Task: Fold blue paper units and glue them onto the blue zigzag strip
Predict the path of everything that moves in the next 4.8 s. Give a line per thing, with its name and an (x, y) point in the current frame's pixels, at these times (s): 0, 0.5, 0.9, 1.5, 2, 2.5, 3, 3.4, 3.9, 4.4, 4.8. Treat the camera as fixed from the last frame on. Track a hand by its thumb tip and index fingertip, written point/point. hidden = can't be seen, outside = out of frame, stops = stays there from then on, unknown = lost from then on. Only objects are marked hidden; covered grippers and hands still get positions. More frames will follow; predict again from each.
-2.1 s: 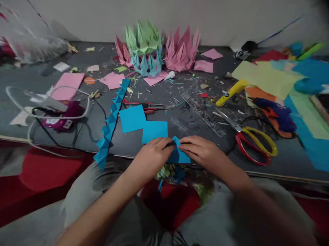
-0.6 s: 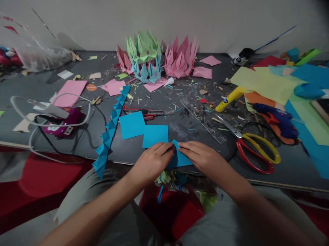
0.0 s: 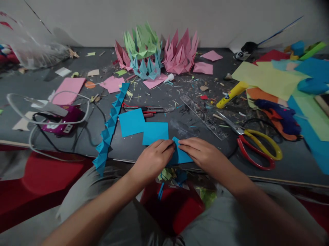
left hand: (173, 153)/(175, 148) (173, 153)/(175, 148) (173, 153)/(175, 148) (173, 152)/(177, 147) (182, 157)/(178, 145) (187, 168)/(179, 144) (176, 167)/(174, 151) (172, 154)/(172, 146) stops
right hand: (186, 153)/(177, 148) (186, 152)/(176, 149) (187, 153)/(176, 149) (187, 152)/(177, 148) (189, 156)/(188, 155) (186, 148)/(175, 138) (185, 148)/(173, 137) (185, 147)/(174, 139) (184, 151)/(178, 145) stops

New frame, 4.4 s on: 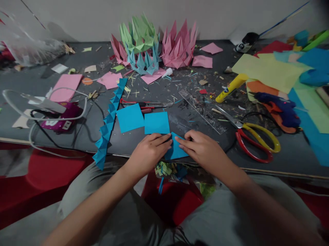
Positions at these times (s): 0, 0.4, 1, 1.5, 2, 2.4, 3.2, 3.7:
blue folded paper unit: (176, 148) (176, 147) (175, 149) (177, 147) (174, 146) (174, 147) (175, 141) (174, 139)
left hand: (170, 148)/(173, 143) (170, 148)/(172, 144) (172, 146)/(173, 143) (174, 148)/(174, 141) (175, 165)/(168, 154) (168, 165)/(172, 148) (167, 147)/(171, 145) (167, 149)/(171, 146)
right hand: (181, 146)/(176, 141) (181, 145)/(176, 141) (180, 148)/(176, 144) (183, 141)/(174, 135) (183, 141)/(171, 132) (182, 142)/(171, 134) (180, 151)/(178, 154) (177, 144)/(179, 147)

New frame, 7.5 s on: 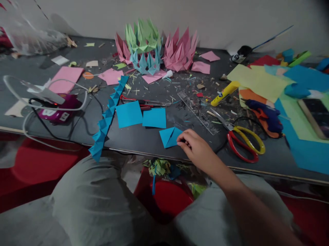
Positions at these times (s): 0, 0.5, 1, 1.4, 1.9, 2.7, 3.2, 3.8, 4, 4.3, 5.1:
blue folded paper unit: (170, 137) (172, 138) (170, 138) (167, 142) (171, 144) stops
right hand: (180, 142)/(178, 146) (181, 143)/(179, 146) (179, 142)/(177, 146) (178, 146)/(171, 147) (176, 142)/(175, 136) (174, 144)/(167, 141) (173, 146)/(166, 143) (176, 148)/(168, 144) stops

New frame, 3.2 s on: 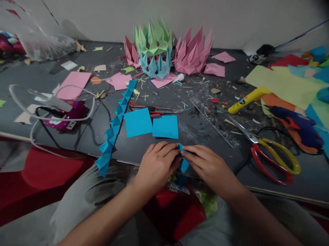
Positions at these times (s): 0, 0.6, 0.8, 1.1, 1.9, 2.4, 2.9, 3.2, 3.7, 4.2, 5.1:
left hand: (180, 156)/(179, 152) (181, 157)/(183, 147) (181, 158)/(183, 146) (180, 157)/(181, 142) (179, 156)/(182, 143) (179, 156)/(182, 143) (180, 157)/(182, 143) (180, 158)/(183, 144) (182, 161)/(180, 142) (182, 161)/(185, 145) (186, 167)/(188, 152)
right hand: (188, 159)/(180, 154) (192, 161)/(182, 156) (192, 161)/(182, 156) (192, 162)/(182, 157) (191, 162)/(185, 158) (198, 157)/(193, 153) (191, 160)/(186, 151) (187, 159)/(183, 147) (193, 160)/(186, 150) (190, 159)/(186, 151) (193, 161)/(199, 164)

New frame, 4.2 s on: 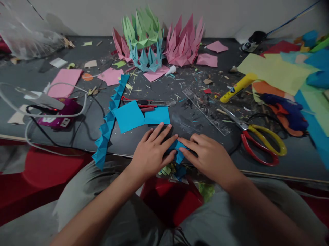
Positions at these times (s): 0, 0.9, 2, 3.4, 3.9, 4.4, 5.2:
blue folded paper unit: (178, 149) (181, 150) (177, 146) (181, 157) (183, 159) (183, 157) (186, 150)
left hand: (175, 151)/(178, 136) (179, 157)/(181, 143) (179, 164)/(182, 163) (175, 162)/(176, 157) (182, 164)/(181, 162) (179, 160)/(180, 160) (174, 158)/(175, 158)
right hand: (182, 149)/(179, 142) (186, 151)/(191, 153) (185, 159)/(180, 159) (193, 160)/(192, 160) (187, 162)/(186, 163) (187, 158)/(189, 161) (196, 157)/(193, 154)

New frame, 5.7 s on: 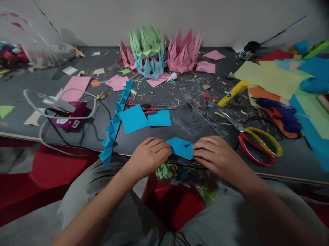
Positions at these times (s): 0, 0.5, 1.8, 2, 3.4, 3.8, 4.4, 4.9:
blue folded paper unit: (180, 148) (179, 145) (179, 143) (179, 142) (178, 143) stops
left hand: (170, 154)/(170, 153) (178, 160)/(175, 157) (183, 155)/(180, 154) (183, 155)/(181, 154) (182, 167)/(186, 157) (186, 172)/(187, 156) (184, 169)/(184, 157) (181, 168)/(181, 158)
right hand: (194, 158)/(190, 159) (187, 160)/(184, 160) (189, 149)/(192, 154) (189, 148)/(192, 153) (189, 148)/(192, 153) (188, 148)/(192, 153) (193, 149)/(194, 150) (185, 150)/(188, 148)

